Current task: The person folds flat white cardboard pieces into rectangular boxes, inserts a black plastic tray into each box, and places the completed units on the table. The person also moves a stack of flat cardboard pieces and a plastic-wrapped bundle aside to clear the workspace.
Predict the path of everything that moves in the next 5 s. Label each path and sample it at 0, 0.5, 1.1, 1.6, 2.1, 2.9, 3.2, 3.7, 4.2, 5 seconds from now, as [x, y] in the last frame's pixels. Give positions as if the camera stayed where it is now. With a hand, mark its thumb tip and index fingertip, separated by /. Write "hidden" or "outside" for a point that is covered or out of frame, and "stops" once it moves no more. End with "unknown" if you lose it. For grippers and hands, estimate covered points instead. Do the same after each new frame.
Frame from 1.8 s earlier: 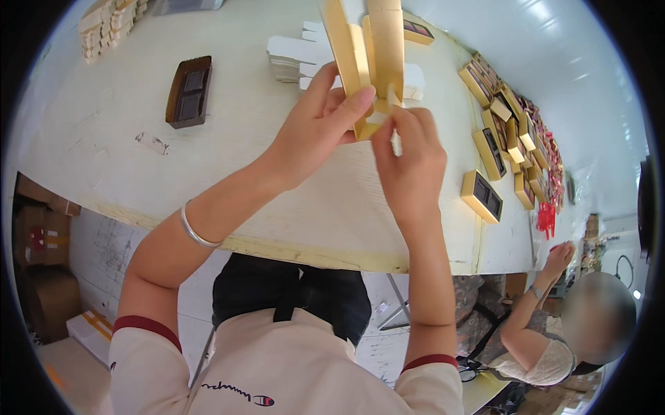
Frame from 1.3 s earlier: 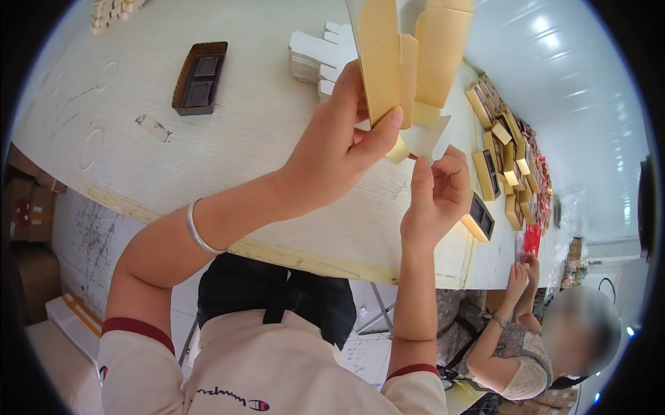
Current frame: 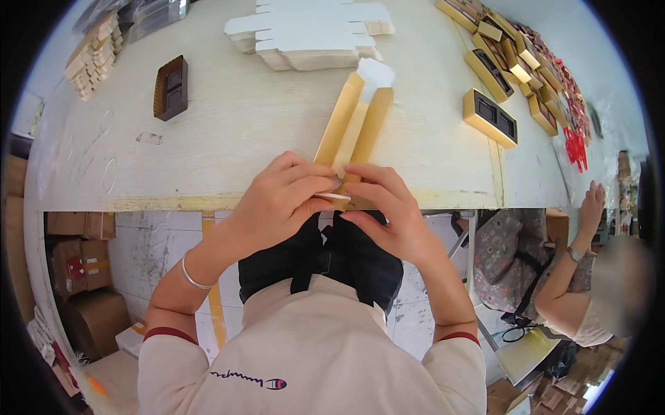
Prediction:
gold cardboard box: [353, 133] [356, 143] [358, 158] [364, 154] [363, 151] [365, 144] [366, 142] [367, 153] [316, 135] [305, 178]
left hand: [325, 209]/[330, 185] [311, 205]/[326, 181] [311, 202]/[324, 196] [331, 199]/[337, 198] [310, 228]/[333, 213] [335, 195]/[342, 157] [334, 190]/[344, 174] [319, 197]/[323, 184] [273, 168]/[281, 143] [287, 229]/[283, 213]
right hand: [345, 218]/[346, 187] [357, 198]/[354, 188] [365, 216]/[362, 208] [358, 211]/[365, 206] [359, 232]/[360, 208] [357, 205]/[366, 190] [361, 202]/[357, 181] [353, 207]/[362, 197] [375, 162]/[380, 140] [342, 222]/[331, 205]

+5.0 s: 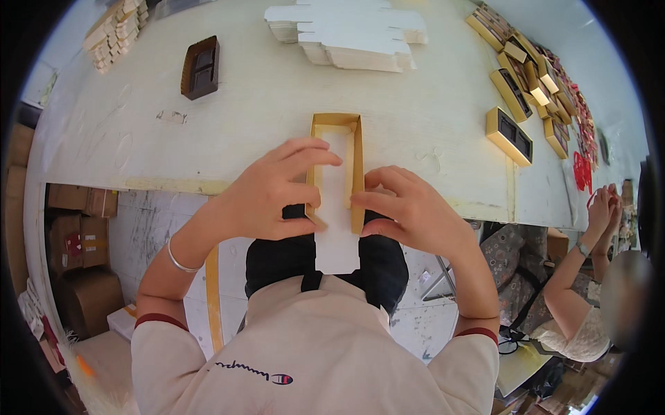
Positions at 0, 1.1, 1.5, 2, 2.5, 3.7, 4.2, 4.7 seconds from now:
gold cardboard box: [337, 174] [345, 162] [343, 159] [341, 156] [365, 154] [380, 139] [363, 185] [342, 194]
black plastic tray: [201, 67] [201, 67] [201, 67] [201, 67] [201, 67] [385, 160] [364, 158] [348, 163]
left hand: [312, 224]/[312, 207] [343, 220]/[344, 190] [337, 194]/[342, 170] [335, 214]/[337, 195] [329, 185]/[326, 124] [344, 180]/[350, 112] [330, 184]/[352, 120] [336, 181]/[357, 131]
right hand: [368, 221]/[361, 204] [360, 213]/[363, 207] [358, 202]/[355, 188] [367, 208]/[355, 201] [350, 96]/[320, 81] [445, 126]/[419, 140] [402, 173]/[405, 142] [384, 193]/[370, 156]

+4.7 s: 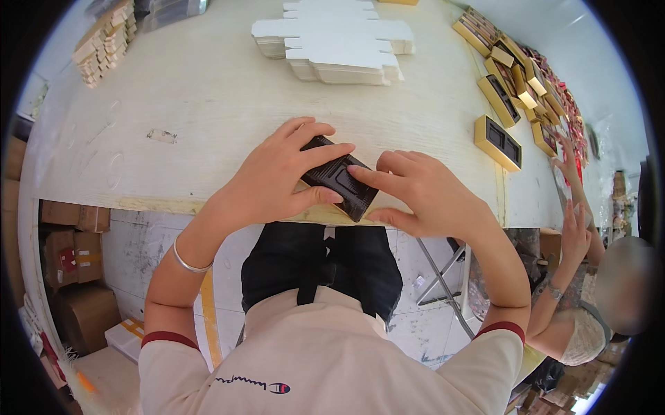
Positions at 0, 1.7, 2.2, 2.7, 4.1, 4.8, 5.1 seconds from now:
gold cardboard box: [335, 205] [476, 79] stops
black plastic tray: [339, 177] [480, 77] stops
right hand: [376, 209]/[361, 173] [386, 71]/[398, 46] [390, 81]/[400, 60] [394, 82]/[402, 62] [344, 48]/[365, 40] [146, 49]/[159, 32] outside

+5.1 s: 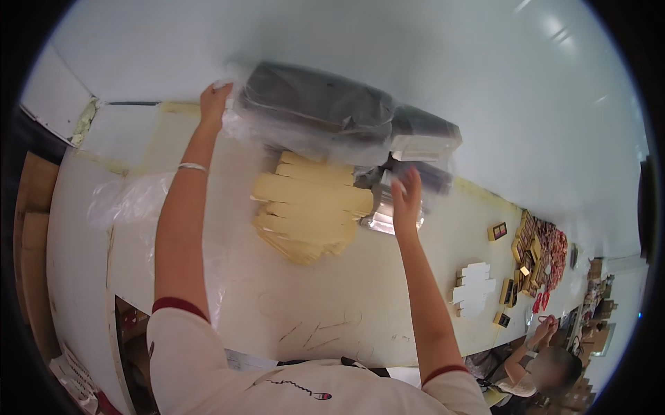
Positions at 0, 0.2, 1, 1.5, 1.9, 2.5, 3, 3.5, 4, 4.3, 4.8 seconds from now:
tall stack of black plastic trays: [317, 102] [310, 105] [386, 333] [371, 332] [374, 328] [357, 329] [340, 342] [360, 297] [295, 349] [269, 372] [277, 381]
clear plastic bag: [308, 114] [301, 118] [362, 325] [343, 336] [349, 327] [339, 330] [335, 337] [404, 401] outside outside [359, 280]
left hand: [230, 82]/[227, 83] [214, 76]/[221, 73] [298, 331]/[298, 322] [261, 344]/[249, 336] [287, 317]/[285, 317] [303, 327]/[299, 313] [303, 334]/[307, 316] [294, 322]/[298, 305] [313, 309]/[316, 291] [290, 317]/[296, 302] [262, 338]/[280, 328]
right hand: [392, 182]/[411, 167] [379, 127]/[378, 133] [442, 322]/[439, 325] [424, 346]/[423, 343] [412, 335]/[425, 331] [415, 330]/[412, 328] [404, 339]/[403, 344] outside outside unknown

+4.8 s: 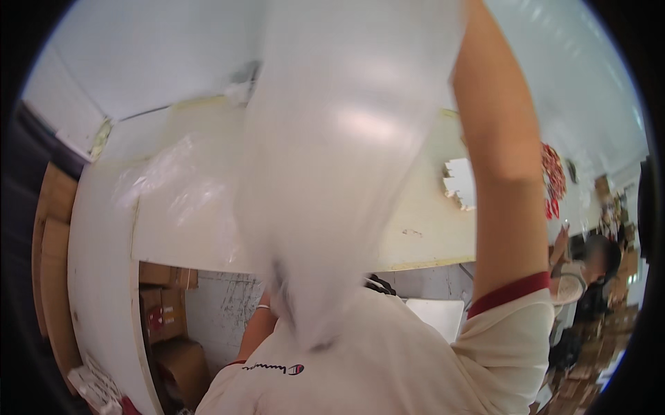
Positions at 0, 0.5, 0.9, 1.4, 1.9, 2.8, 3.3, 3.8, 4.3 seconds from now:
tall stack of black plastic trays: [301, 306] [295, 312] [269, 337] [283, 315] [456, 240] [470, 220] [469, 216] [463, 224] [514, 216]
clear plastic bag: [338, 145] [264, 109] [191, 137] [210, 146] stops
left hand: [278, 255]/[293, 245] [262, 288]/[267, 273] [242, 309]/[254, 292] [244, 288]/[259, 275] [328, 209]/[349, 219] [435, 200]/[441, 205] [421, 234]/[430, 210] [420, 243]/[422, 219] [485, 231]/[483, 207]

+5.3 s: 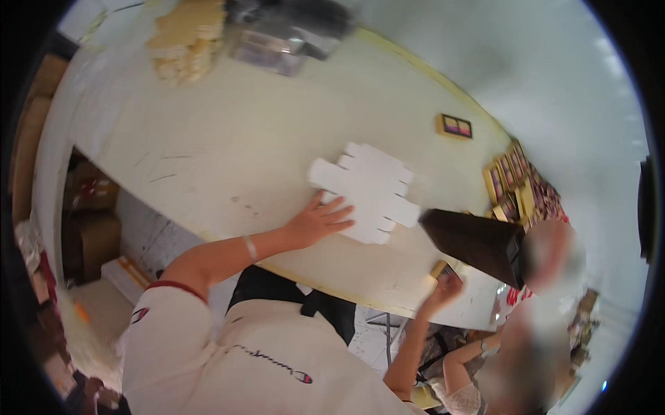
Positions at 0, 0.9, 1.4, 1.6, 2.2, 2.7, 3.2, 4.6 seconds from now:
single flat white cardboard blank: hidden hidden hidden hidden [368, 200] [368, 200] [367, 197] [336, 263]
left hand: [330, 227]/[352, 221] [336, 223]/[351, 217] [340, 226]/[353, 217] [341, 226]/[353, 217] [326, 221]/[339, 212] [324, 221]/[337, 210] [318, 207]/[334, 203] [320, 270]/[325, 267]
right hand: [433, 276]/[454, 271] [375, 228]/[386, 212] [379, 227]/[389, 210] [378, 230]/[388, 213] [363, 229]/[378, 213] [362, 232]/[376, 215] [360, 228]/[374, 214] [345, 282]/[349, 279]

